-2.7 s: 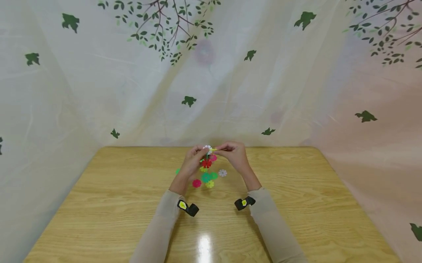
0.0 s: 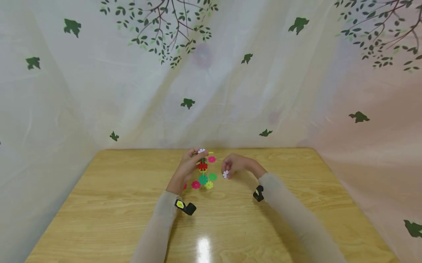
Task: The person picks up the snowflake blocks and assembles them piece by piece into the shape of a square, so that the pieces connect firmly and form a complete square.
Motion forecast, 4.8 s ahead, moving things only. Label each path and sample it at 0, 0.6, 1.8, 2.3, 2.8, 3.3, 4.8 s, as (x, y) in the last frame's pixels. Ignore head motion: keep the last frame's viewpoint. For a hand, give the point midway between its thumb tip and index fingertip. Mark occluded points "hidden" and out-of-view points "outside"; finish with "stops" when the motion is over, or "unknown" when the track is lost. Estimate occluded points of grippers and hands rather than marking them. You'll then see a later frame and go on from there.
white snowflake block: (226, 175) (221, 154) (216, 152) (216, 151) (216, 151) (213, 153) (206, 150)
right hand: (226, 174) (221, 152) (217, 149) (217, 147) (217, 147) (214, 150) (215, 177)

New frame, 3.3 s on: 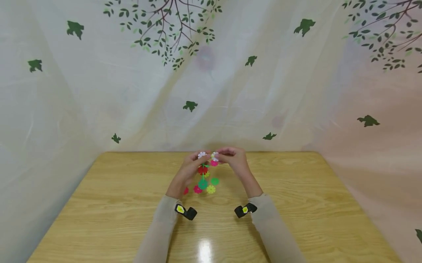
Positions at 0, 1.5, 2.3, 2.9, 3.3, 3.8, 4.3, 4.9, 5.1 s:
white snowflake block: (215, 156) (208, 154) (207, 153) (208, 154) (206, 154) (207, 156) (209, 157) stops
green snowflake block: (215, 182) (215, 182) (215, 184) (217, 167) (217, 157) stops
right hand: (217, 153) (218, 181) (219, 182) (219, 164) (219, 157) stops

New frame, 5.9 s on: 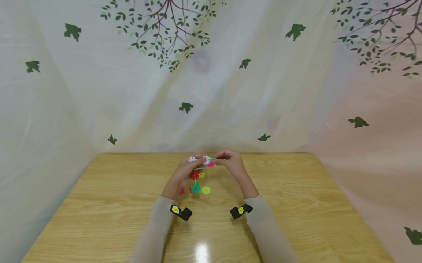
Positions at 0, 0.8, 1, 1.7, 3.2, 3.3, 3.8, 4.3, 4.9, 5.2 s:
white snowflake block: (206, 160) (199, 157) (197, 156) (197, 156) (202, 161) (201, 161) (202, 162) (203, 162) (207, 162) (206, 164)
yellow snowflake block: (206, 190) (206, 190) (206, 190) (207, 190) (219, 166) (218, 164) stops
right hand: (214, 159) (210, 165) (208, 178) (208, 191) (222, 164) (221, 162) (219, 160) stops

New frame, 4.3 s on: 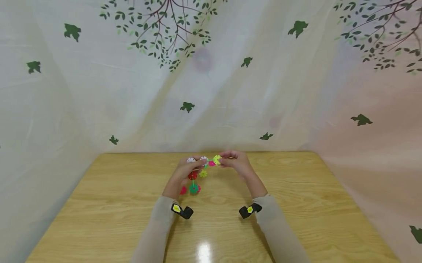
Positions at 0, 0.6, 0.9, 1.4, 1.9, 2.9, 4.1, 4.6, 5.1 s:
multicolored snowflake block assembly: (194, 172) (198, 173) (199, 175) (198, 175) (199, 174) (212, 181) (204, 187) (206, 187) (211, 187)
white snowflake block: (204, 161) (208, 161) (208, 163) (206, 161) (206, 160) (215, 170) (203, 177) (205, 177) (207, 179)
green snowflake block: (211, 160) (214, 161) (214, 161) (213, 161) (213, 160) (218, 165) (207, 171) stops
yellow snowflake block: (217, 159) (220, 159) (220, 160) (218, 159) (218, 157) (222, 160) (210, 165) stops
pink snowflake block: (212, 164) (212, 164) (212, 164) (212, 164) (212, 164) hidden (215, 162) (215, 170) (223, 170)
left hand: (206, 160) (208, 160) (211, 162) (211, 163) (211, 162) (217, 165) (210, 164) stops
right hand: (220, 158) (224, 157) (223, 158) (222, 157) (221, 155) (223, 156) (214, 165) (217, 170) (224, 168)

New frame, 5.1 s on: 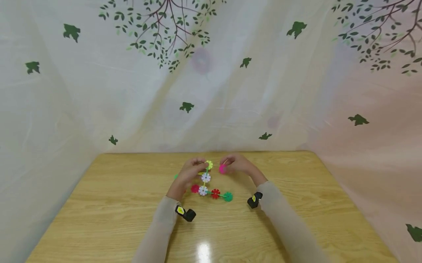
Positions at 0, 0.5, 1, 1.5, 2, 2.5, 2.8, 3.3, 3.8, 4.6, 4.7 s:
multicolored snowflake block assembly: (210, 186) (213, 186) (213, 186) (213, 187) (213, 187) (211, 187) (211, 187) (207, 187) (200, 187) stops
white snowflake block: (206, 178) (209, 179) (208, 180) (207, 180) (207, 181) (206, 180) (206, 181) (201, 182) (195, 182) stops
green snowflake block: (208, 172) (209, 173) (208, 173) (207, 174) (207, 174) (206, 174) (205, 174) (202, 175) (195, 175) stops
yellow snowflake block: (209, 165) (209, 166) (208, 167) (207, 167) (207, 167) (206, 167) (205, 167) (202, 168) (195, 168) stops
pink snowflake block: (222, 169) (221, 162) (217, 166) (214, 166) (214, 167) (213, 166) (212, 167) (209, 167) (202, 169) stops
left hand: (209, 164) (208, 165) (207, 165) (207, 165) (208, 165) (206, 165) (206, 165) (202, 166) (196, 167) stops
right hand: (223, 167) (223, 162) (218, 166) (215, 167) (214, 167) (214, 167) (212, 168) (209, 168) (210, 167) (204, 175) (206, 176)

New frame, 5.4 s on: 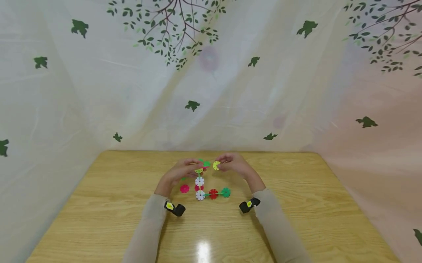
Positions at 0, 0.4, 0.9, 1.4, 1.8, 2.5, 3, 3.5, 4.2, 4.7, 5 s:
white snowflake block: (200, 181) (200, 181) (201, 181) (201, 181) (200, 181) (201, 181) (196, 186) (193, 187) stops
green snowflake block: (199, 175) (199, 174) (200, 174) (200, 175) (200, 174) (201, 175) (195, 180) stops
yellow snowflake block: (199, 170) (199, 169) (200, 169) (200, 169) (200, 169) (200, 168) (194, 175) stops
yellow snowflake block: (216, 166) (214, 164) (214, 165) (213, 166) (213, 167) (211, 167) (207, 171) stops
green snowflake block: (207, 164) (207, 164) (207, 164) (207, 164) (207, 164) (207, 164) (207, 164) (207, 164) (207, 164) (217, 173) (215, 170)
right hand: (217, 164) (216, 162) (215, 163) (215, 164) (215, 164) (214, 165) (209, 168) (212, 159) (207, 165) (218, 173) (216, 169)

